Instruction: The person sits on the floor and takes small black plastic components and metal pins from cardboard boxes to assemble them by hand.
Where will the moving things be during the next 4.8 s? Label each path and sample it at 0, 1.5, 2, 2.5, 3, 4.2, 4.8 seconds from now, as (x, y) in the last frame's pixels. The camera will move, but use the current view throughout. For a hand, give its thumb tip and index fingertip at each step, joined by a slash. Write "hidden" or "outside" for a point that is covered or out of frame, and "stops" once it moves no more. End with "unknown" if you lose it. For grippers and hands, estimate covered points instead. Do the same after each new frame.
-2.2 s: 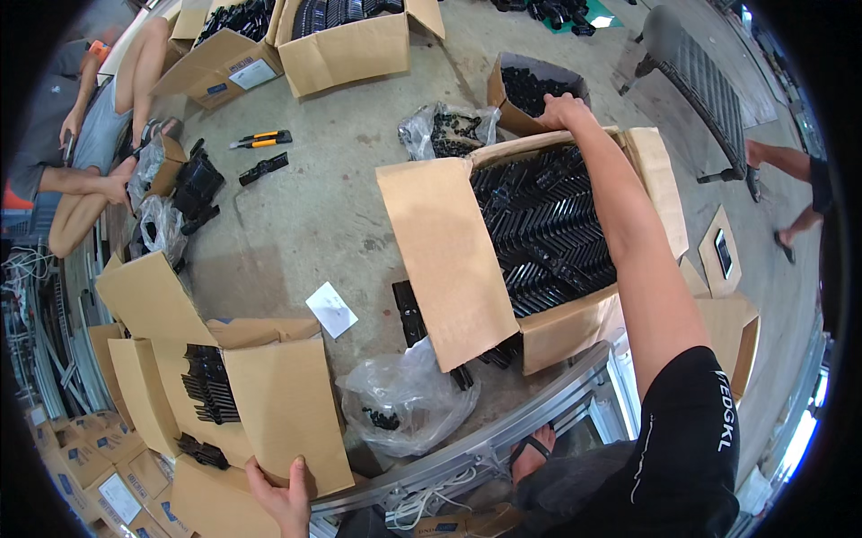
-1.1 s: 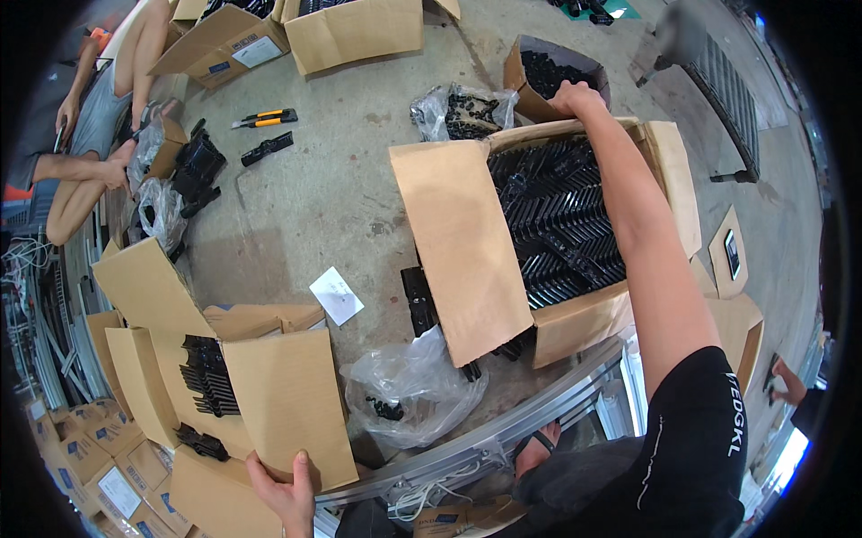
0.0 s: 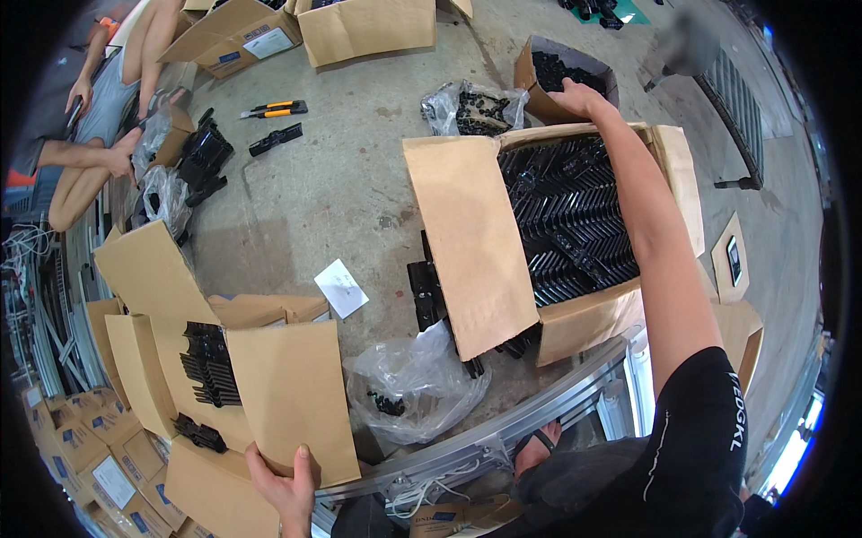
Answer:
handful of small black bolts: hidden hidden hidden hidden hidden (592, 80) (526, 264)
right hand: (550, 96)/(566, 83) (551, 104)/(559, 98) (555, 107)/(559, 97) (551, 107)/(559, 103) (549, 106)/(554, 106) (585, 62)/(590, 62) (528, 213)/(520, 216)

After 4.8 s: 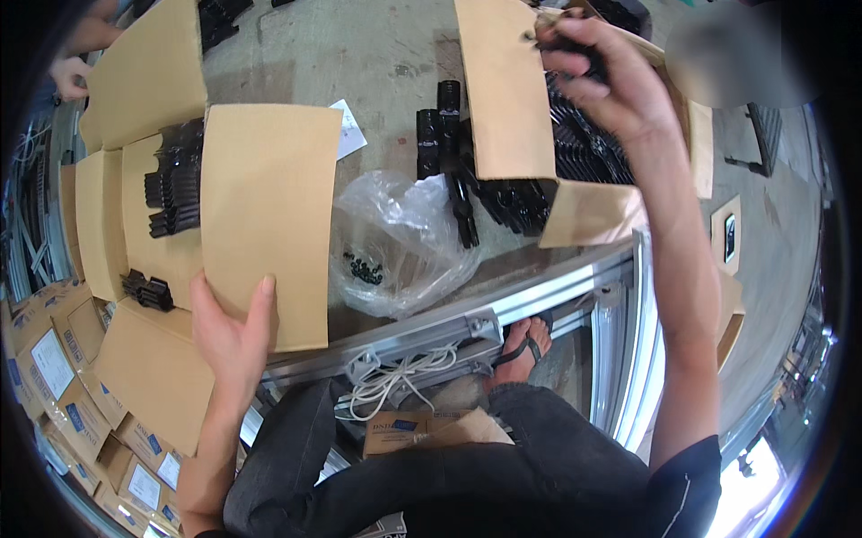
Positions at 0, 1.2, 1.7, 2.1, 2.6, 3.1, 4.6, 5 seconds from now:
handful of small black bolts: (568, 48) (425, 219) (420, 228) stops
black pipe clamp half: (149, 291) (149, 291) (149, 291) (149, 291) (154, 288) (158, 286) (189, 270) (190, 257)
small black bolt: hidden hidden hidden (421, 250) (428, 258) (456, 243) (454, 241) (465, 242)
left hand: (264, 283)/(224, 264) (276, 270)/(230, 258) (273, 256)/(229, 244) (147, 211)/(148, 211) (147, 300)/(142, 279) (167, 298)/(157, 277) (182, 264)/(174, 249) (192, 279)/(181, 255)
right hand: (567, 27)/(558, 32) (420, 211)/(422, 204) (413, 215)/(419, 198) (401, 237)/(418, 259) (430, 232)/(427, 255) (453, 218)/(468, 244) (450, 220)/(470, 246) (450, 225)/(465, 236)

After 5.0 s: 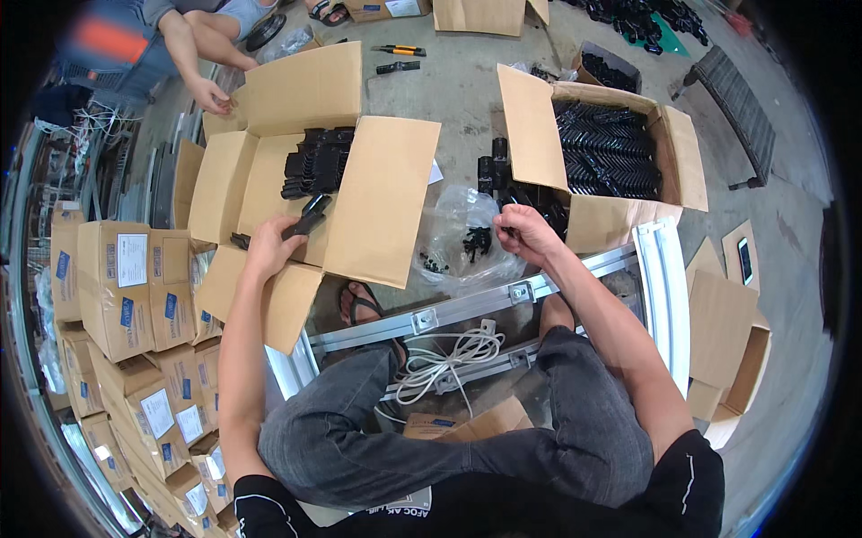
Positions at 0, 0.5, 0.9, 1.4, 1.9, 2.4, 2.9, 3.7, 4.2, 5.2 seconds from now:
black pipe clamp half: (306, 221) (354, 194) (477, 241) (446, 240) (457, 249) (462, 245) (452, 240) (460, 258) (456, 252) (449, 248)
black pipe clamp half: (311, 218) (357, 203) (487, 235) (490, 252) (462, 252) (464, 246) (461, 245) (475, 264) (472, 257) (471, 254)
left hand: (300, 239)/(295, 221) (343, 197)/(365, 184) (468, 229)/(481, 224) (439, 219)/(470, 237) (441, 216)/(480, 256) (463, 234)/(471, 246) (463, 240)/(466, 236) (477, 271)/(475, 259) (473, 280)/(465, 256) (468, 263)/(462, 249)
right hand: (498, 218)/(508, 226) (500, 199)/(494, 207) (504, 190)/(501, 210) (515, 200)/(506, 215) (485, 222)/(481, 229) (481, 219)/(483, 226) (478, 230)/(475, 225) (477, 233)/(480, 241) (482, 229)/(490, 237) (475, 226)/(474, 242)

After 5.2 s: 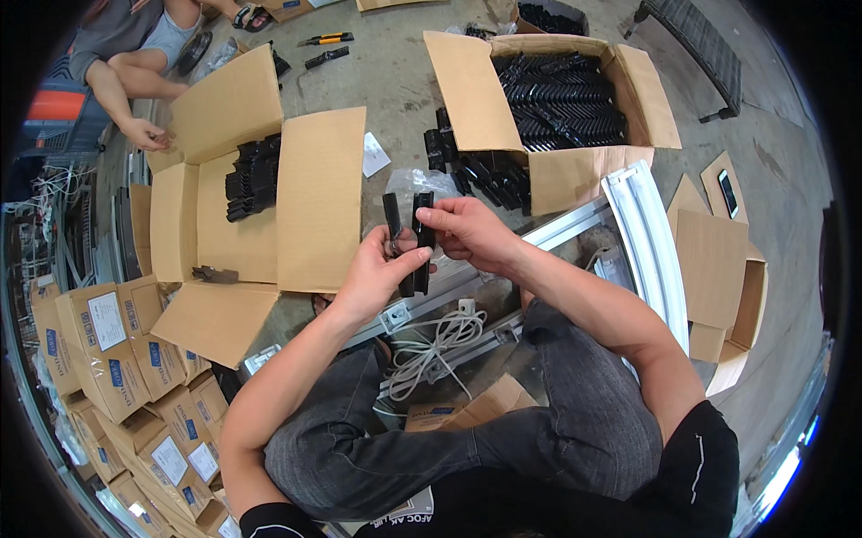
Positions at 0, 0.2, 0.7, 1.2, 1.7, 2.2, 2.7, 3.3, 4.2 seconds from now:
black pipe clamp half: (397, 242) (401, 244) (408, 254) (409, 252) (412, 250) (420, 235) (419, 232) (410, 228) (386, 201)
black pipe clamp half: (424, 242) (424, 244) (423, 252) (422, 252) (424, 250) (431, 235) (430, 232) (419, 225) (395, 198)
left hand: (424, 252)/(416, 236) (425, 254)/(413, 235) (429, 262)/(423, 242) (432, 259)/(423, 244) (433, 258)/(407, 219) (437, 262)/(434, 253) (438, 263)/(438, 253) (430, 257)/(428, 237) (417, 245)/(413, 211)
right hand: (423, 212)/(426, 228) (421, 214)/(426, 229) (416, 225)/(418, 233) (414, 230)/(417, 236) (415, 230)/(413, 231) (419, 215)/(421, 216) (418, 213)/(423, 212) (445, 186)/(426, 197) (443, 208)/(433, 200)

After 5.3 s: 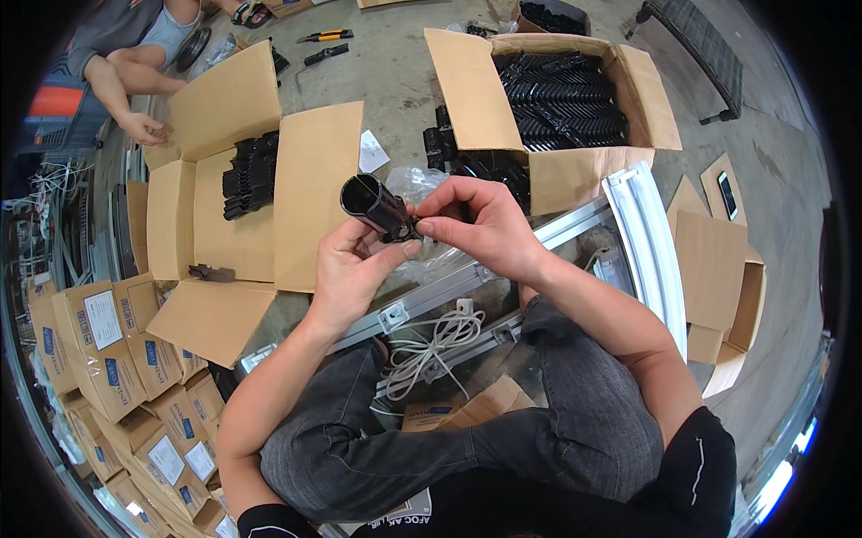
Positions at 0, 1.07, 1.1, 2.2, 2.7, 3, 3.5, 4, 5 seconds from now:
black pipe clamp half: (374, 215) (419, 218) (416, 216) (342, 205) (352, 204) (350, 209) (375, 193) (404, 177) (397, 185)
black pipe clamp half: (385, 210) (424, 221) (422, 220) (348, 204) (357, 204) (357, 208) (383, 192) (414, 177) (408, 186)
left hand: (410, 250)/(406, 213) (417, 263)/(408, 234) (414, 261)/(410, 235) (313, 229)/(346, 227) (325, 228)/(356, 227) (327, 233)/(357, 229) (357, 217)/(381, 209) (395, 200)/(410, 194) (388, 210)/(396, 201)
right hand: (423, 227)/(422, 216) (417, 222)/(420, 225) (415, 222)/(418, 222) (396, 212)/(398, 225) (411, 253)/(413, 253) (411, 255)/(411, 253) (421, 203)/(422, 196) (426, 212)/(428, 195) (417, 222)/(423, 208)

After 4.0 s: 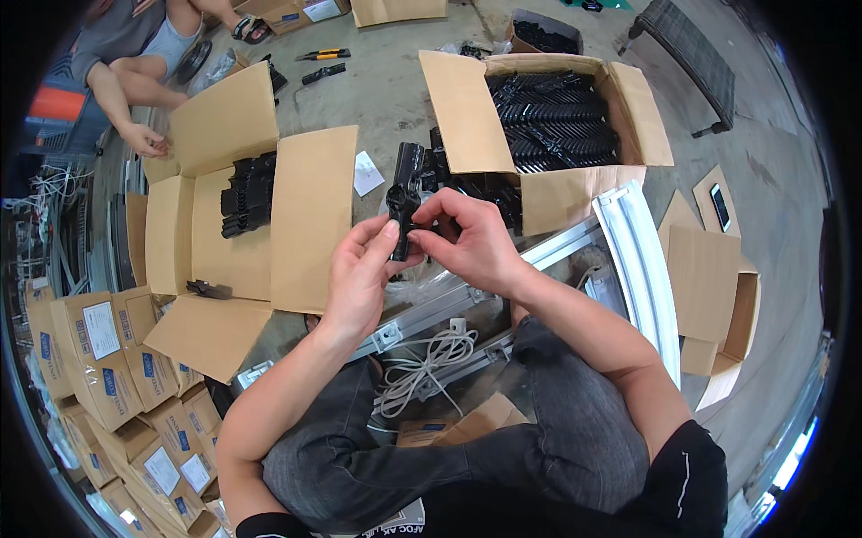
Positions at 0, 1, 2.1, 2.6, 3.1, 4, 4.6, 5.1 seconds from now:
black pipe clamp half: (397, 202) (391, 210) (391, 213) (393, 213) (390, 214) (394, 216) (392, 219) (411, 240)
black pipe clamp half: (407, 202) (402, 211) (401, 215) (403, 215) (399, 215) (402, 217) (400, 221) (416, 242)
left hand: (388, 225)/(404, 219) (382, 234)/(390, 225) (381, 235)/(392, 230) (381, 235)/(392, 230) (378, 237)/(391, 232) (374, 237)/(396, 239) (368, 238)/(397, 242) (370, 253)/(411, 258)
right hand: (418, 237)/(421, 220) (410, 246)/(416, 233) (406, 246)/(418, 236) (407, 248)/(419, 236) (406, 249)/(413, 234) (411, 247)/(414, 237) (416, 242)/(416, 220) (445, 213)/(420, 200)

